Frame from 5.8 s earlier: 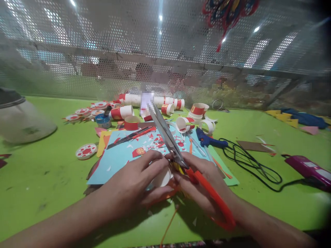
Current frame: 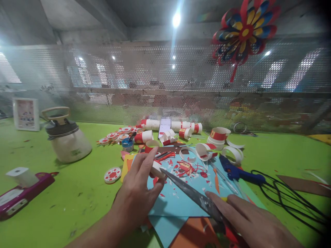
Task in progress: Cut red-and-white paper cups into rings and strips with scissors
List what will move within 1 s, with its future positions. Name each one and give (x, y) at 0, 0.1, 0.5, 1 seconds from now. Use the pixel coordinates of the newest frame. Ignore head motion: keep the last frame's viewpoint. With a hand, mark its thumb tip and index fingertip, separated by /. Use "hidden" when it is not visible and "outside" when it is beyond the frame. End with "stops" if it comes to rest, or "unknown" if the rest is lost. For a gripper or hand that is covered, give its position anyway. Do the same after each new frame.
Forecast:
large red-handled scissors: hidden hidden (216, 193) (223, 196)
cut paper cup base: (158, 171) (158, 171) (159, 170) (183, 195)
left hand: (155, 175)/(160, 147) (156, 175)/(160, 148) (165, 180)/(163, 153) (179, 207)/(188, 186)

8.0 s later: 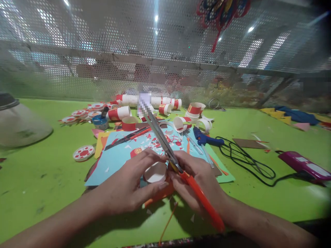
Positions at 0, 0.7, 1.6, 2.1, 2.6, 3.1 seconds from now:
large red-handled scissors: (176, 165) (191, 148) (180, 164) (169, 163) (161, 159) (177, 155)
cut paper cup base: (156, 172) (136, 144) (125, 138) (149, 171) (147, 172) (155, 156)
left hand: (163, 181)/(170, 167) (131, 137)/(142, 130) (123, 126)/(132, 130) (157, 154)/(159, 168) (151, 151)/(163, 170) (152, 164)/(164, 143)
right hand: (172, 175)/(165, 170) (182, 153)/(179, 149) (172, 173)/(170, 163) (165, 169)/(157, 157) (157, 163)/(151, 153) (168, 156)/(165, 145)

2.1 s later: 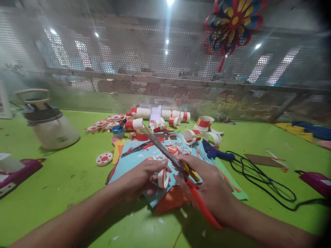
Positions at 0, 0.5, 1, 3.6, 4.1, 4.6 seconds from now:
large red-handled scissors: (182, 172) (174, 167) (189, 165) hidden hidden (178, 179)
cut paper cup base: (163, 178) (162, 179) (170, 164) (141, 143) stops
left hand: (170, 163)/(172, 176) (165, 159)/(175, 178) (168, 170)/(177, 153) (142, 148)/(150, 137) stops
right hand: (178, 177)/(171, 165) (170, 172)/(166, 161) (180, 166)/(178, 155) unknown

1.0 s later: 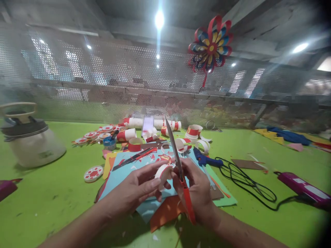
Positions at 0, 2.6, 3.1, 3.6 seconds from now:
large red-handled scissors: (181, 174) hidden hidden (172, 190)
cut paper cup base: (163, 174) (135, 155) stops
left hand: (162, 181)/(169, 163) (136, 159)/(144, 148) stops

